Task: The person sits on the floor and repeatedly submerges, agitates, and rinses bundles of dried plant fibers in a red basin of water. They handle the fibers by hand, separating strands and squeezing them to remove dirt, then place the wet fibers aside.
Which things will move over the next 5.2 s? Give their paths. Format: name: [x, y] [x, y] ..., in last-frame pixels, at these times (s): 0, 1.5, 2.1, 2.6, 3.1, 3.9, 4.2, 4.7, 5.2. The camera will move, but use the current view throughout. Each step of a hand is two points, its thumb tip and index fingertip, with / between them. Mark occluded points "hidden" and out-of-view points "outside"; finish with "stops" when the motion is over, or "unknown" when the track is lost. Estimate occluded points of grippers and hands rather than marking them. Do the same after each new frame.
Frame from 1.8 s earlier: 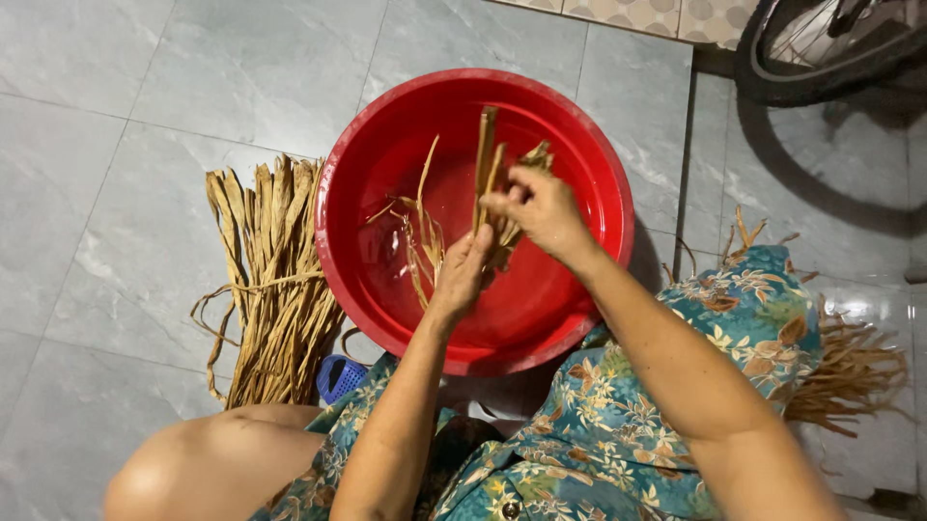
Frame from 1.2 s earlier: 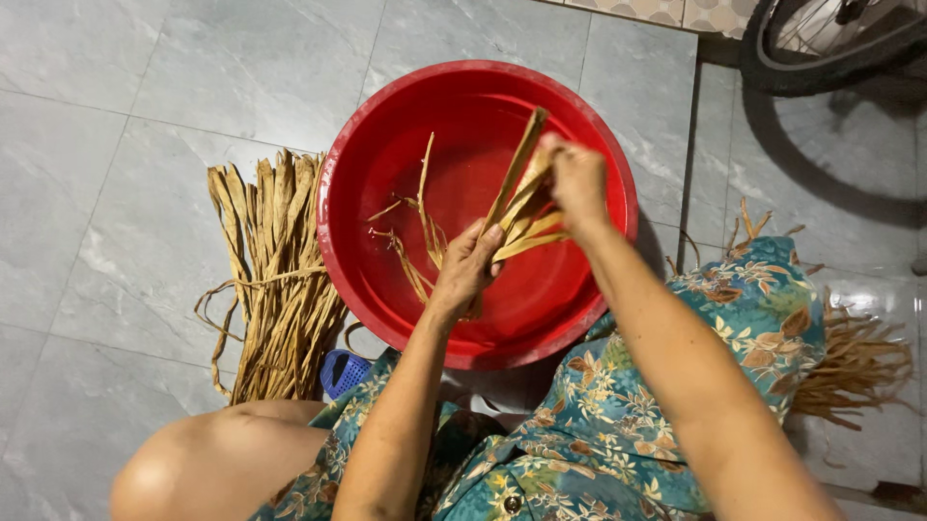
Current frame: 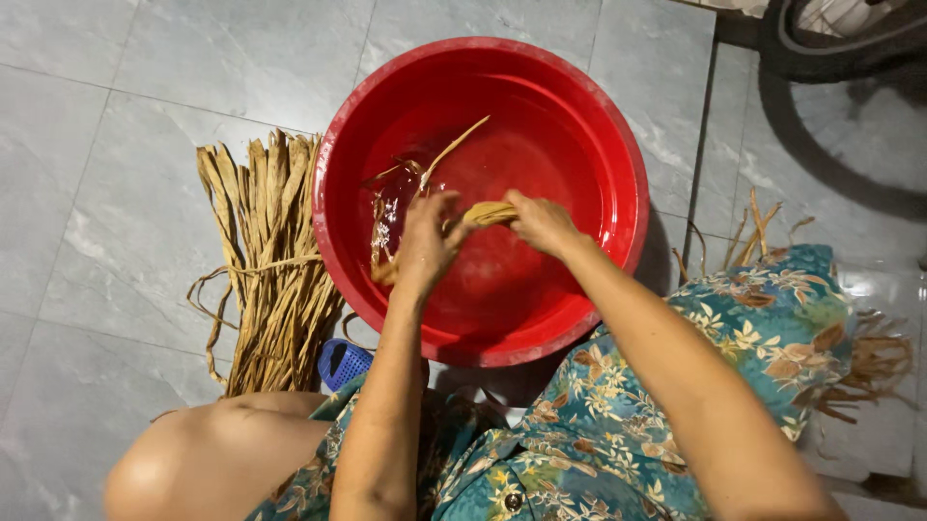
small bunch of tan plant fibers: [481, 216] [783, 102] outside hidden hidden hidden hidden hidden hidden
small bunch of tan plant fibers: hidden hidden hidden hidden hidden [280, 278] [248, 268] [89, 197] [427, 185]
left hand: [473, 222]/[455, 197] [429, 208]/[425, 195] [433, 220]/[433, 208] [396, 206]/[393, 191] [236, 229]/[226, 218] [290, 287]/[288, 291] [245, 270]/[231, 272] [132, 201]/[131, 196] [430, 174]/[416, 133]
right hand: [510, 226]/[508, 207] outside outside [753, 364]/[770, 366] unknown

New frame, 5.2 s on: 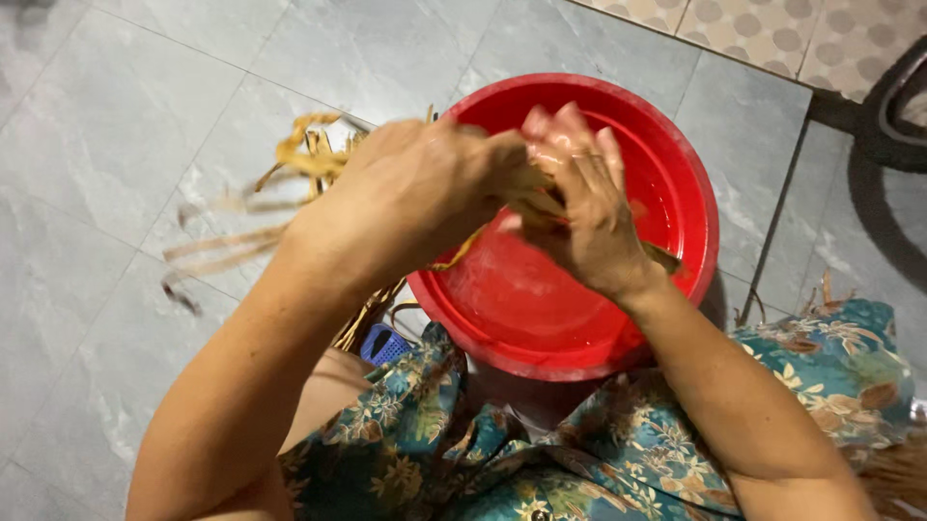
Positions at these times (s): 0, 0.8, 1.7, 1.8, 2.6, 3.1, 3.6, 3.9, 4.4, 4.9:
small bunch of tan plant fibers: [485, 195] [547, 185] [552, 206] [551, 207] [555, 217] [538, 231] [535, 231] [542, 225] [554, 235] [547, 217]
left hand: [491, 184]/[488, 152] [488, 235]/[487, 226] [534, 273]/[542, 281] [528, 274]/[538, 283] [473, 296]/[470, 310] [422, 282]/[423, 277] [385, 259]/[392, 266] [472, 275]/[471, 282] [436, 282]/[438, 303] [408, 257]/[415, 243]
right hand: [513, 226]/[541, 138] [603, 236]/[604, 248] [547, 232]/[541, 236] [546, 233]/[540, 237] [588, 210]/[576, 215] [576, 241]/[574, 245] [631, 230]/[622, 231] [506, 253]/[491, 277] [591, 227]/[579, 231] [606, 235]/[596, 233]

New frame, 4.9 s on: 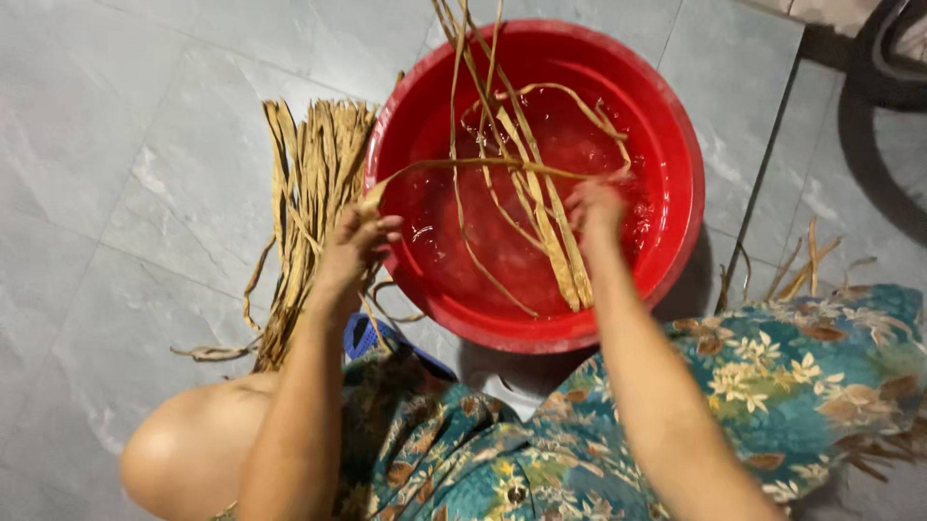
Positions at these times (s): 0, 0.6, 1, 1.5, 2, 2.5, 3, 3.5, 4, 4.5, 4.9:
small bunch of tan plant fibers: [519, 174] [512, 166] [513, 166] [509, 192] [522, 182] [497, 184] [492, 178] [491, 175] [493, 179] stops
left hand: [370, 227]/[378, 211] [454, 249]/[457, 250] [457, 249]/[456, 249] [373, 257]/[378, 276] [466, 271]/[463, 290] [300, 194]/[323, 194] [445, 239]/[458, 236] [489, 255]/[496, 261] [452, 257]/[455, 275] [376, 244]/[386, 244] [432, 242]/[450, 252]
right hand: [584, 188]/[574, 187] [475, 229]/[467, 241] [458, 227]/[451, 232] [611, 180]/[594, 183] [474, 229]/[471, 239] [596, 177]/[581, 180] [500, 226]/[496, 231] [523, 192]/[515, 184] [561, 191]/[548, 207] [585, 177]/[574, 179] [530, 208]/[524, 210]

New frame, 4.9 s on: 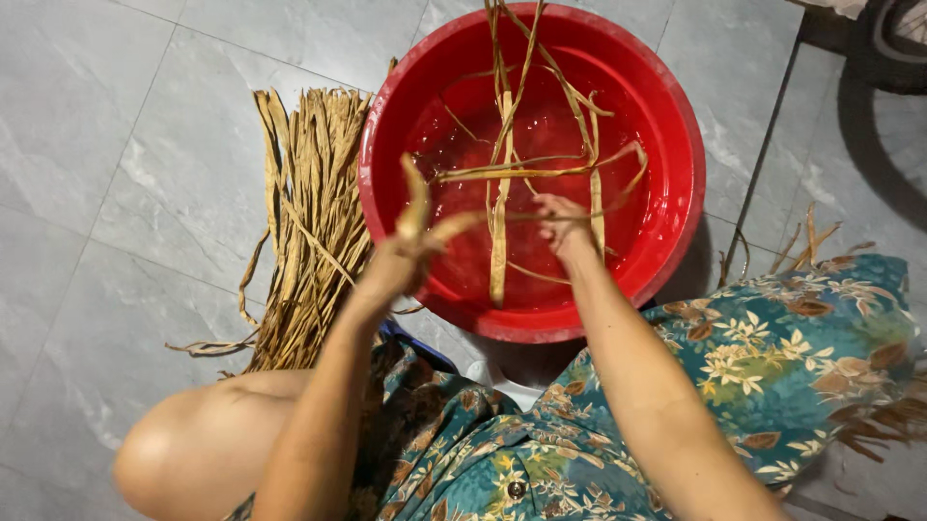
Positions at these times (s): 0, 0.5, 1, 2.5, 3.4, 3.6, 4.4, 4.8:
small bunch of tan plant fibers: [492, 174] [482, 172] [502, 159] [535, 183] [496, 189] [486, 167] [505, 164] [504, 164]
left hand: [432, 236]/[450, 246] [316, 183]/[329, 200] [426, 212]/[423, 228] [450, 265]/[449, 261] [289, 205]/[294, 182] [328, 182]/[333, 171] [480, 245]/[474, 236] [504, 283]/[502, 290]
right hand: [532, 197]/[525, 200] [529, 222]/[529, 222] [546, 213]/[550, 207] [569, 187]/[566, 192] [627, 161]/[598, 173] [566, 191]/[567, 206] [469, 219]/[469, 224] [518, 210]/[511, 220]

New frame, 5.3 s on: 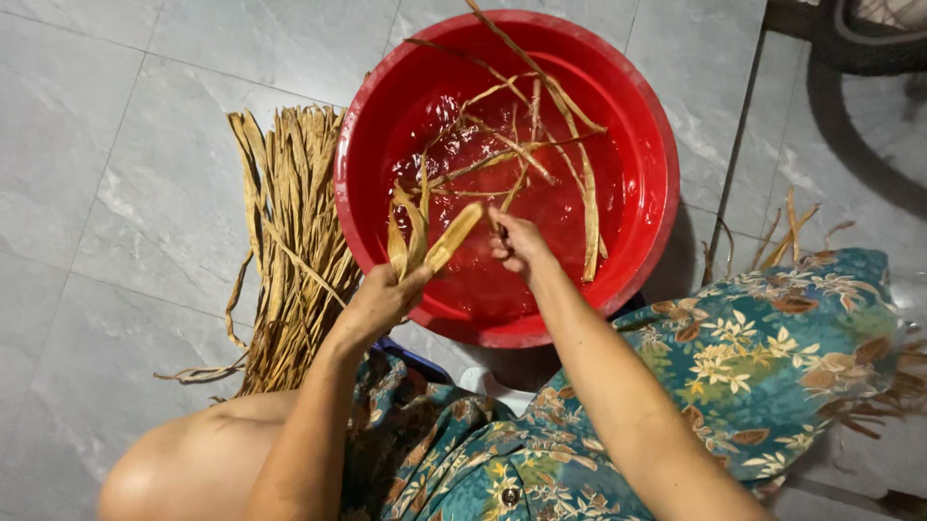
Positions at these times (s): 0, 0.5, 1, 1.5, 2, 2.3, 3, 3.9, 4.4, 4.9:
small bunch of tan plant fibers: [478, 169] [449, 175] [474, 161] [471, 151] [501, 167] [503, 149] [446, 157] [466, 151] [451, 173] [486, 175]
left hand: [424, 270]/[431, 289] [299, 238]/[315, 244] [427, 242]/[424, 235] [466, 247]/[468, 254] [458, 239]/[459, 246] [457, 228]/[456, 235] [340, 183]/[342, 176] [473, 236]/[475, 235] [346, 242]/[349, 219] [495, 275]/[485, 283]
right hand: [499, 209]/[499, 226] [594, 161]/[583, 167] [509, 226]/[504, 230] [464, 219]/[461, 222] [592, 152]/[564, 160] [468, 190]/[466, 205] [616, 129]/[599, 145] [478, 192]/[466, 202] [610, 165]/[588, 171] [457, 232]/[453, 219]

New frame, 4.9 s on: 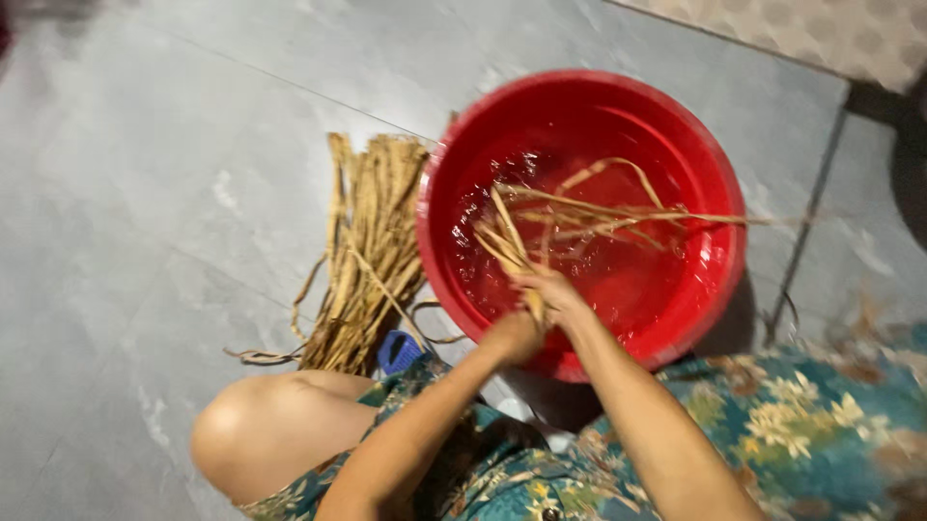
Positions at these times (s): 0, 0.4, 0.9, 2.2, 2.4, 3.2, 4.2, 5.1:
small bunch of tan plant fibers: [550, 224] [607, 255] [570, 223] [568, 206] [593, 247] [483, 171] [484, 182] [540, 177]
left hand: [544, 322]/[533, 328] [538, 332]/[520, 344] [510, 254]/[510, 263] [547, 340]/[526, 354] [527, 353]/[509, 369] [408, 256]/[412, 269] [403, 210]/[406, 213] [520, 254]/[519, 262]
right hand: [514, 274]/[512, 261] [634, 218]/[626, 220] [541, 221]/[535, 229] [529, 250]/[525, 249] [582, 228]/[582, 217] [543, 235]/[534, 233] [598, 193]/[596, 193] [661, 162]/[656, 165]

